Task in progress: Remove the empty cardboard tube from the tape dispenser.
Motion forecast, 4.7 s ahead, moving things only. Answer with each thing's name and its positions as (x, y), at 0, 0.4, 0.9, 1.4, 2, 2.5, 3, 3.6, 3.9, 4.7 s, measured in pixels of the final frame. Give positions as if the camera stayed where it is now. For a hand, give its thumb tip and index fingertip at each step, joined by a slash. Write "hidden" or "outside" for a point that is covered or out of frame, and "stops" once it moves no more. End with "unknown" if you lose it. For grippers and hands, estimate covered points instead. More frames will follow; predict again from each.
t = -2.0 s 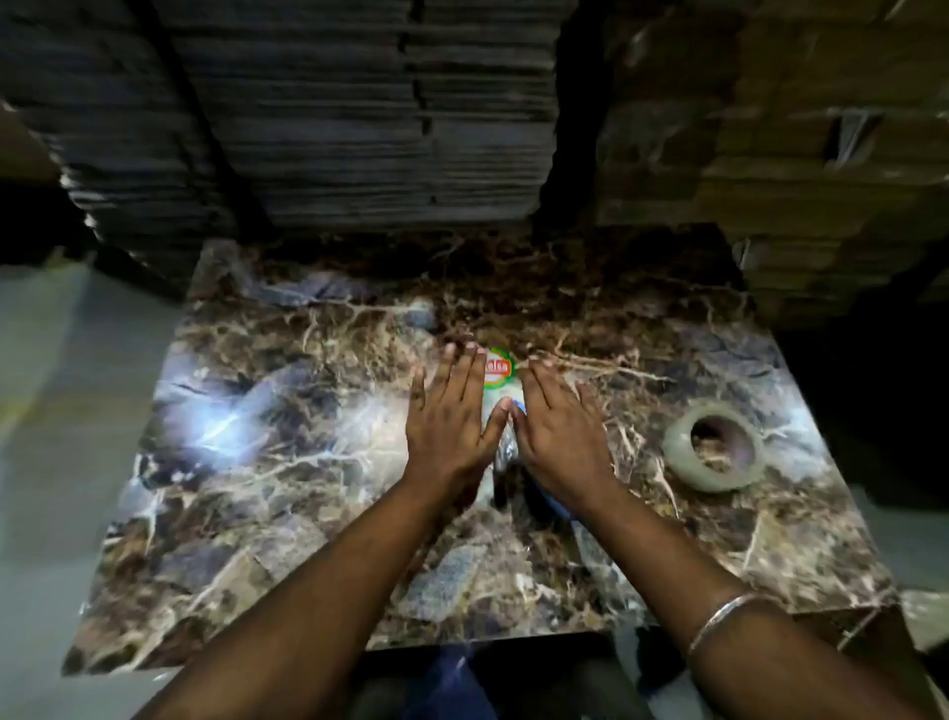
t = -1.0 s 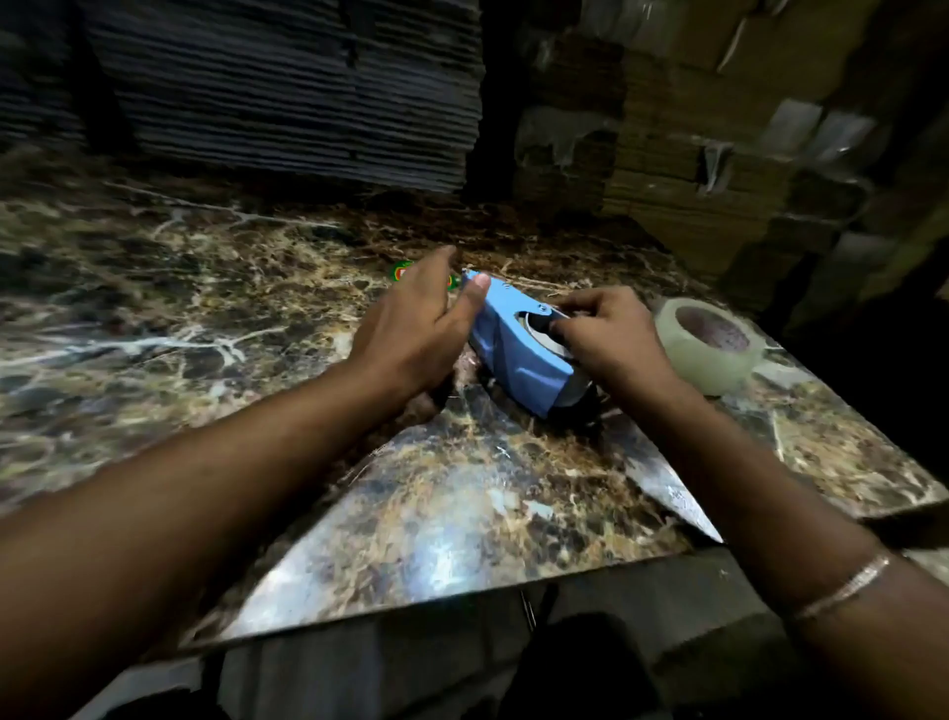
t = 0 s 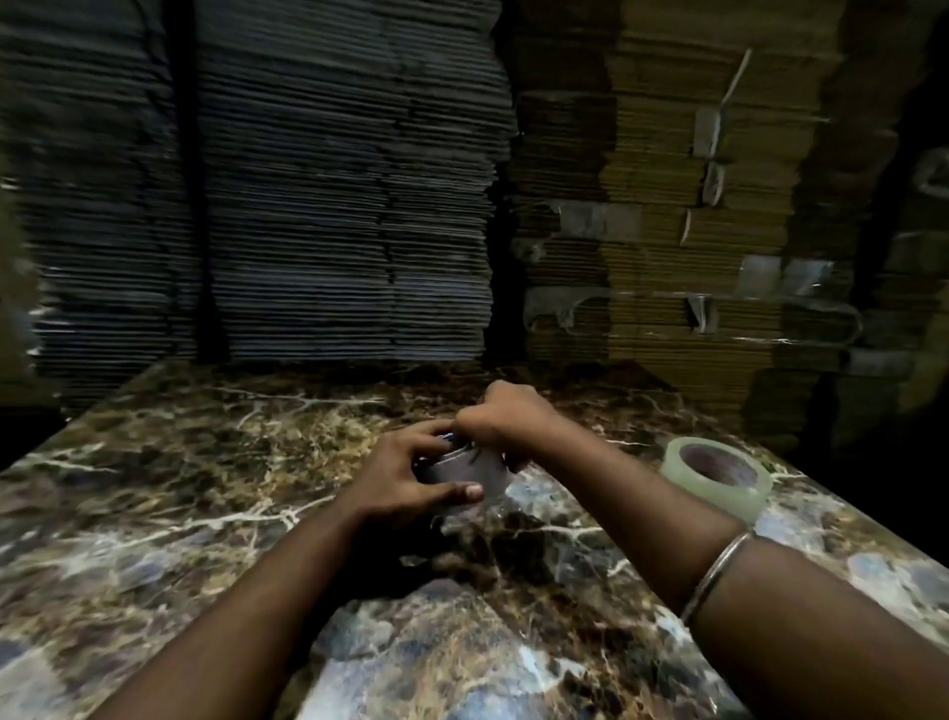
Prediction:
blue tape dispenser: (452, 463) (428, 477) (432, 485) (435, 485) (412, 489) (423, 487) (447, 475) (457, 478) (456, 488) (447, 496)
empty cardboard tube: (466, 471) (432, 446) (425, 447) (425, 444) (414, 442) (420, 434) (452, 421) (463, 422) (459, 428) (443, 434)
left hand: (483, 488)/(484, 453) (420, 434)/(440, 432) (405, 420)/(402, 432) (404, 460)/(407, 429) (409, 500)/(415, 411) (394, 499)/(410, 432) (407, 508)/(413, 429) (414, 511)/(421, 447) (443, 509)/(430, 467) (430, 422)/(456, 414)
right hand: (460, 428)/(480, 442) (428, 395)/(429, 425) (437, 418)/(436, 424) (438, 438)/(432, 414) (422, 453)/(428, 397) (428, 424)/(447, 403) (477, 408)/(490, 408) (490, 410)/(491, 420) (479, 410)/(483, 437) (446, 421)/(434, 404)

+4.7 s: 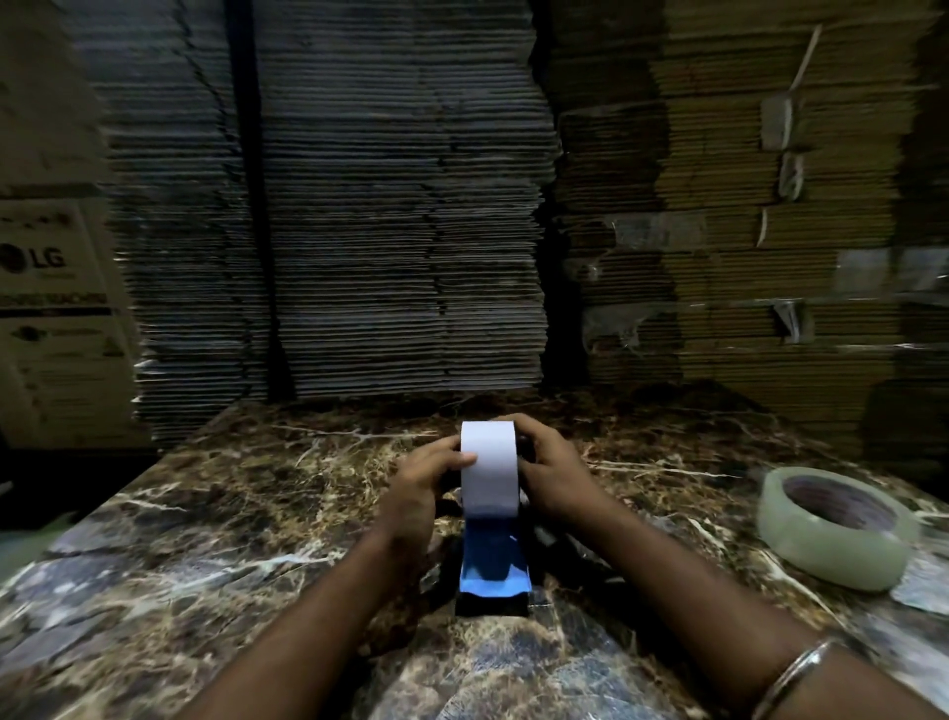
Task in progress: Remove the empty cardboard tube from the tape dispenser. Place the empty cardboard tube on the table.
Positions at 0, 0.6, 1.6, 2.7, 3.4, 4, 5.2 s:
blue tape dispenser: (492, 540) (494, 539) (488, 518) (495, 524) (506, 521) (512, 514) (505, 508)
empty cardboard tube: (489, 469) (490, 467) (544, 464) (551, 455) (563, 438) stops
left hand: (474, 456)/(503, 446) (448, 459)/(481, 456) (468, 444)/(498, 451) (473, 437)/(488, 459) (495, 466)/(486, 451) (503, 458)/(483, 424) (551, 565)/(450, 463)
right hand: (496, 454)/(481, 436) (491, 498)/(490, 430) (548, 488)/(536, 432) (546, 467)/(573, 438) (521, 471)/(505, 433) (518, 512)/(497, 444) (523, 499)/(518, 456)

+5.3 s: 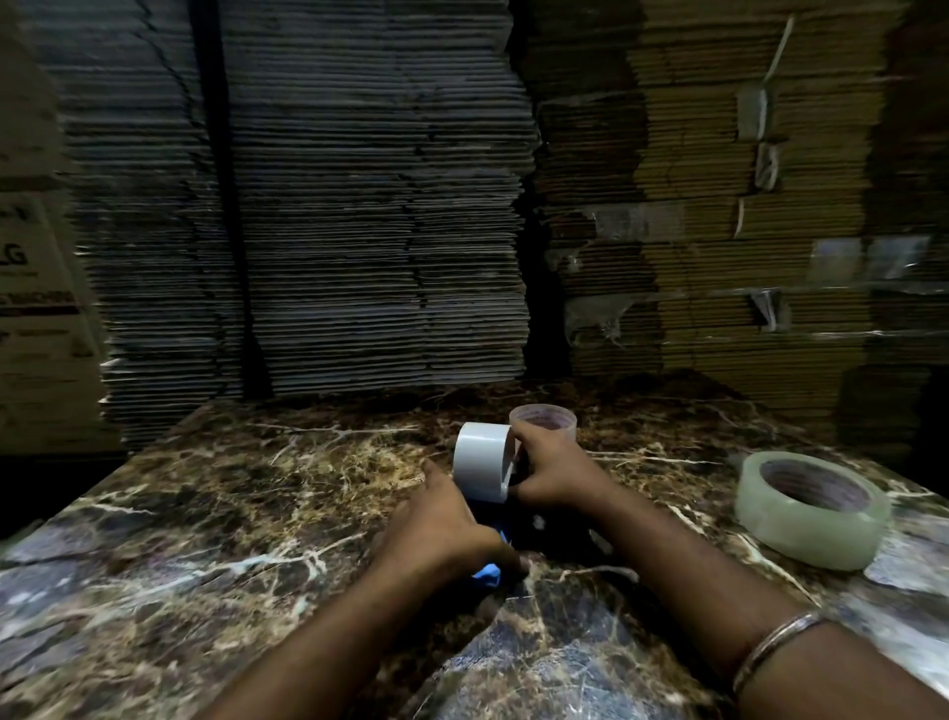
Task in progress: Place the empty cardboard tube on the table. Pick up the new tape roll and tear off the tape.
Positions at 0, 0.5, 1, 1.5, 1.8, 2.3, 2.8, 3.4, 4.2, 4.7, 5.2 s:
clear tape roll: (813, 509) (813, 509) (813, 509) (813, 509) (813, 509) (813, 509) (813, 509) (813, 509) (782, 499) (777, 494) (630, 480)
left hand: (530, 569)/(450, 472) (474, 563)/(445, 473) (439, 549)/(416, 455) (439, 560)/(427, 463) (435, 554)/(428, 464) (447, 538)/(433, 457) (440, 391)/(431, 352) (637, 423)/(623, 391) (654, 447)/(650, 453) (657, 452)/(656, 491) (638, 453)/(655, 452)
right hand: (505, 490)/(501, 447) (522, 513)/(491, 446) (519, 522)/(495, 459) (520, 539)/(497, 478) (517, 538)/(492, 474) (521, 519)/(509, 449) (561, 370)/(575, 388) (667, 341)/(652, 374) (735, 466)/(791, 433) (751, 488)/(755, 459) (645, 477)/(633, 485)

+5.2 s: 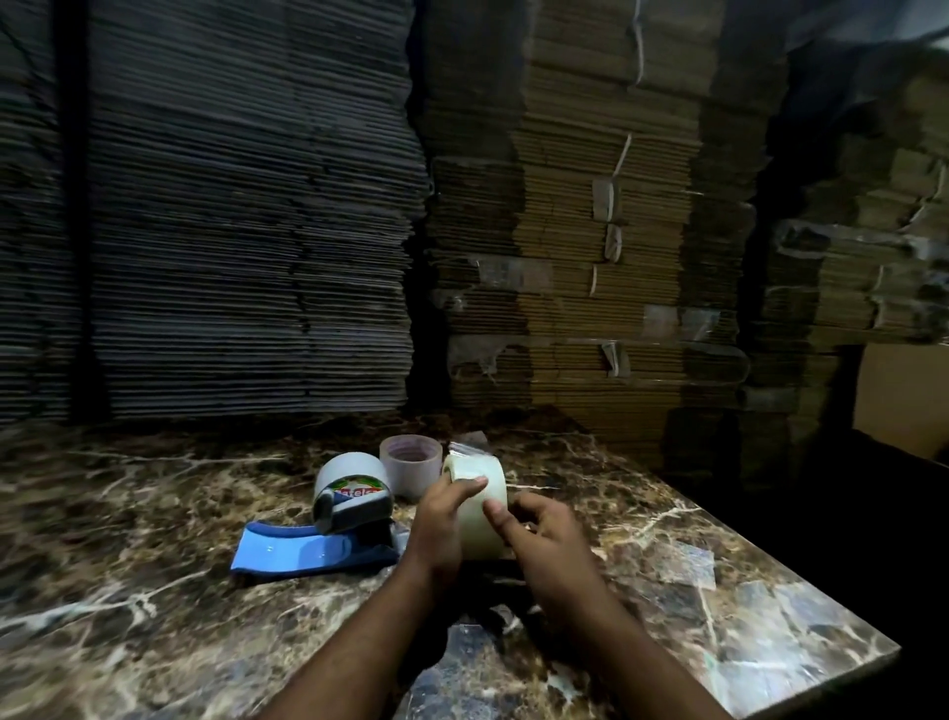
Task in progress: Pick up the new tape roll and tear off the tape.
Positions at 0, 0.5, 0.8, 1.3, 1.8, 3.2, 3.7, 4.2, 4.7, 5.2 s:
clear tape roll: (476, 505) (478, 509) (475, 510) (474, 509) (474, 508) (486, 536) (484, 536) (481, 537) (443, 525) (443, 491)
left hand: (482, 481)/(495, 480) (468, 494)/(486, 495) (477, 494)/(486, 484) (488, 484)/(495, 483) (492, 473)/(480, 478) (502, 494)/(510, 454) (499, 474)/(485, 465) (487, 411)/(469, 423) (475, 404)/(471, 405) (430, 393)/(430, 400)
right hand: (485, 501)/(475, 509) (483, 432)/(488, 464) (480, 455)/(486, 463) (487, 434)/(489, 442) (489, 412)/(491, 419) (479, 543)/(477, 465) (467, 548)/(473, 477) (471, 554)/(472, 480) (436, 527)/(433, 460) (450, 449)/(417, 451)

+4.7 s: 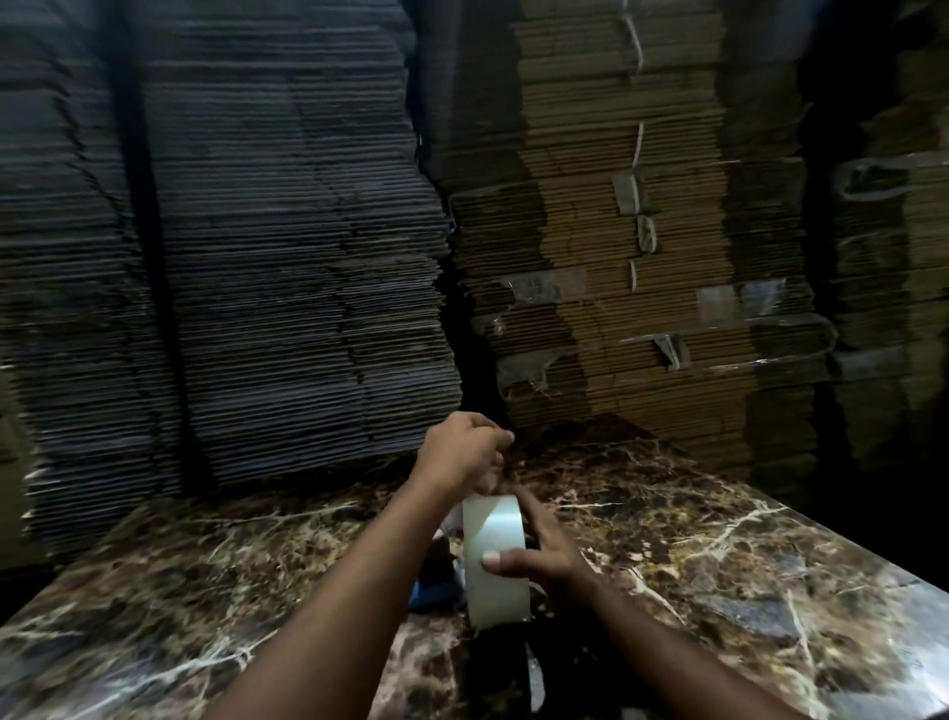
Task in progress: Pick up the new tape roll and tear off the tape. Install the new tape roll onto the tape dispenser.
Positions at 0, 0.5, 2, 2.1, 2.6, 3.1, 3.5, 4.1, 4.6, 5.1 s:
blue tape dispenser: (432, 586) (432, 586) (376, 598) (369, 601) (337, 603) (316, 609) (294, 649) (300, 544) (298, 595) (297, 658)
clear tape roll: (495, 560) (491, 526) (471, 542) (469, 543) (457, 547) (425, 556) (391, 553) (374, 568) (385, 550) (380, 555)
left hand: (510, 436)/(509, 435) (465, 432)/(468, 438) (414, 506)/(414, 517) (401, 501)/(404, 518) (359, 508)/(390, 508) (349, 519)/(390, 514) (349, 524)/(392, 518) (353, 525)/(398, 528) (357, 518)/(399, 532) (334, 508)/(385, 522)
right hand: (483, 565)/(477, 497) (489, 485)/(463, 489) (451, 551)/(479, 499) (448, 552)/(479, 496) (425, 567)/(467, 498) (376, 582)/(453, 494) (333, 587)/(432, 490) (305, 609)/(421, 505) (309, 578)/(436, 495) (369, 515)/(403, 511)

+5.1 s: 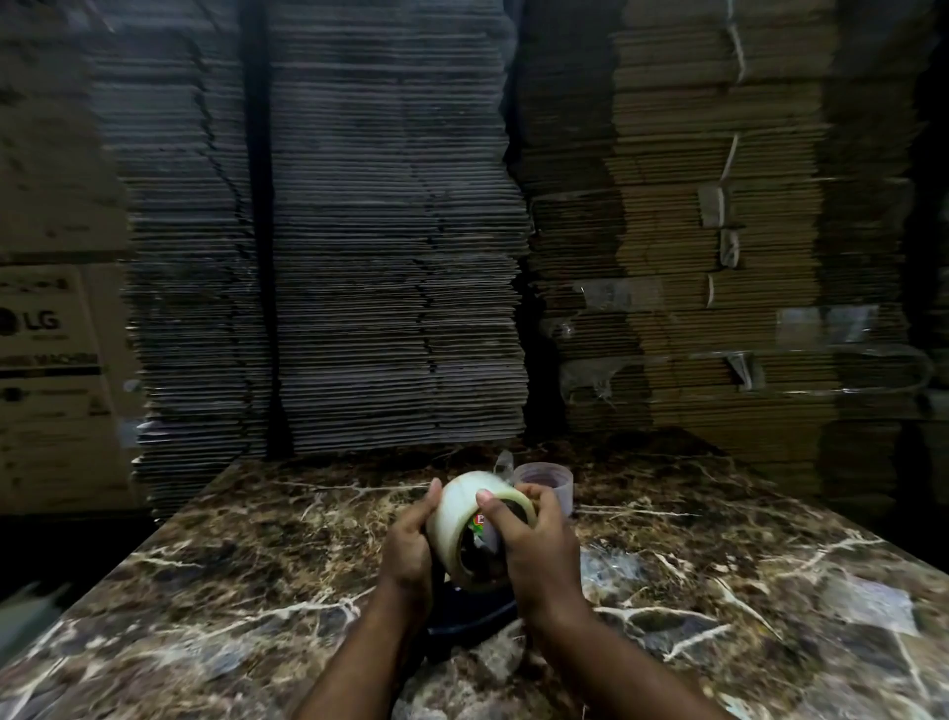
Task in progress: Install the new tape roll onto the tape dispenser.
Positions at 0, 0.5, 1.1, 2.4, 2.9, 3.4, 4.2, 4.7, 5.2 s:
clear tape roll: (480, 530) (474, 532) (472, 533) (447, 534) (450, 535) (455, 536) (453, 536) (459, 534) (448, 536)
left hand: (442, 481)/(478, 502) (441, 482)/(468, 495) (445, 476)/(459, 496) unknown
right hand: (478, 491)/(504, 492) (484, 464)/(513, 467) (525, 491)/(519, 477) (499, 544)/(494, 547) (504, 539)/(498, 537) (505, 544)/(505, 546) (507, 547)/(505, 551) (521, 551)/(516, 548) (532, 545)/(525, 545)

